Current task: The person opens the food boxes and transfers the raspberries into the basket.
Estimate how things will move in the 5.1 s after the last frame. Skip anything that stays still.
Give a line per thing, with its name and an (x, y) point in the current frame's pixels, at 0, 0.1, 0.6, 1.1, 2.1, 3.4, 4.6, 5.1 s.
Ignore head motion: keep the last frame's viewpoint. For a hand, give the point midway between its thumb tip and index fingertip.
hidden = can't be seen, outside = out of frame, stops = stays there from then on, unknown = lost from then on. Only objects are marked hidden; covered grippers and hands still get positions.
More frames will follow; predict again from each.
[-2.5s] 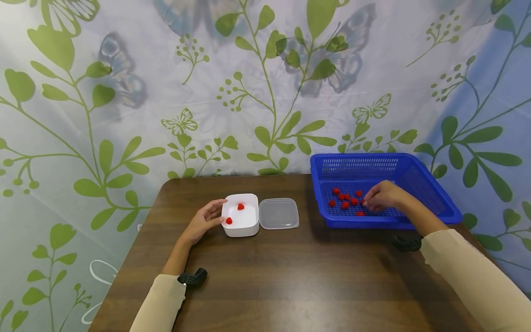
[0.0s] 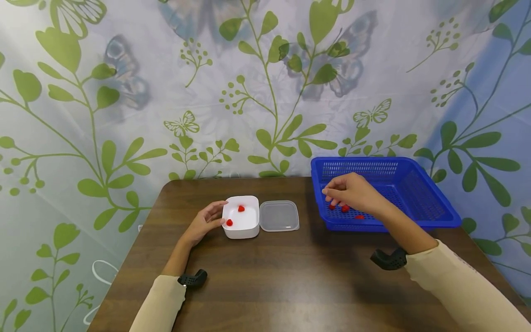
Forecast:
right hand: (328, 194) (324, 195) (303, 198) (286, 201) (272, 200) (248, 207) (234, 223) (234, 224)

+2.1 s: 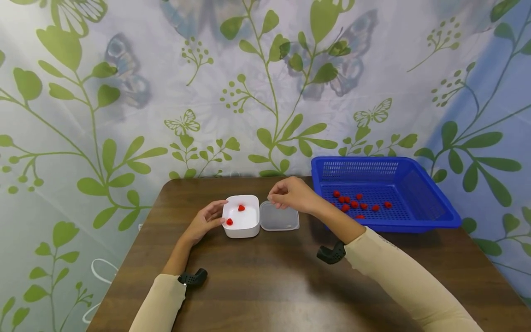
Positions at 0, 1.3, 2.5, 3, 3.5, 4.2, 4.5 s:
right hand: (273, 199) (248, 206) (234, 222) (234, 223) (234, 223) (235, 220) (235, 219)

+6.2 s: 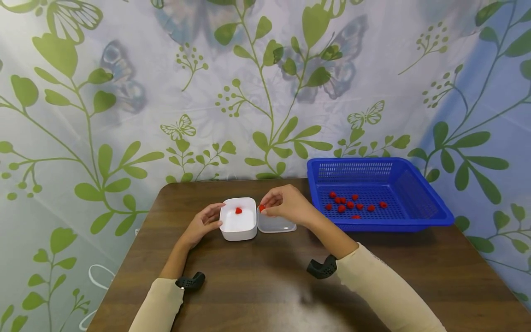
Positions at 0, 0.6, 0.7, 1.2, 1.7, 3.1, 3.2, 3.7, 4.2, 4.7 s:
red raspberry: (261, 207) (280, 204) (284, 202) (306, 200) (329, 195) (355, 200) (356, 200) (357, 206) (357, 209) (348, 213)
right hand: (265, 211) (283, 207) (287, 206) (310, 202) (333, 196) (359, 202) (359, 203) (361, 208) stops

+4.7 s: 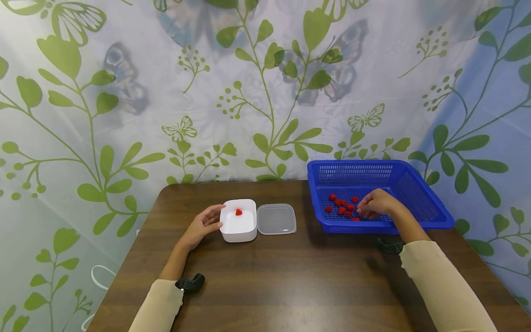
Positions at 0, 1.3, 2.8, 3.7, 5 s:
right hand: (363, 212) (355, 192) (310, 193) (279, 200) (254, 203)

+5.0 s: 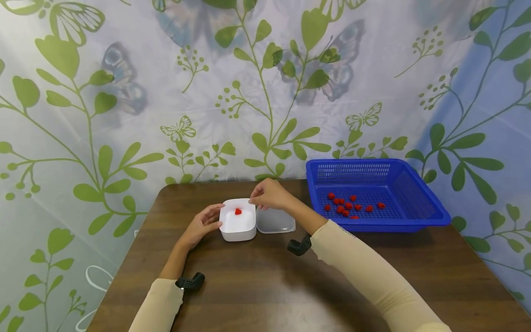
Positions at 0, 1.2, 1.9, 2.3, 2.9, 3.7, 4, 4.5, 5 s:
red raspberry: (238, 211) (238, 211) (237, 214) (233, 214) (228, 216) (227, 219) stops
right hand: (253, 202) (242, 214) (242, 210) (238, 213) (235, 217) (233, 220) stops

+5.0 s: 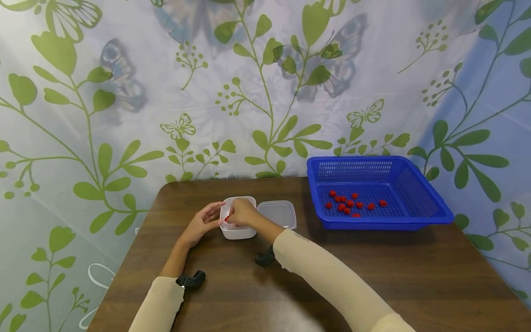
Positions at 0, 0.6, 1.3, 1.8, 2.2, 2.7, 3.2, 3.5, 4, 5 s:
red raspberry: (227, 219) (229, 217) (233, 215) (239, 212) (251, 212) (268, 210) (285, 204) (299, 200) (320, 197) (347, 196)
right hand: (232, 222) (234, 219) (237, 218) (243, 216) (255, 216) (271, 214) (290, 208) (304, 204) (326, 201) (354, 199)

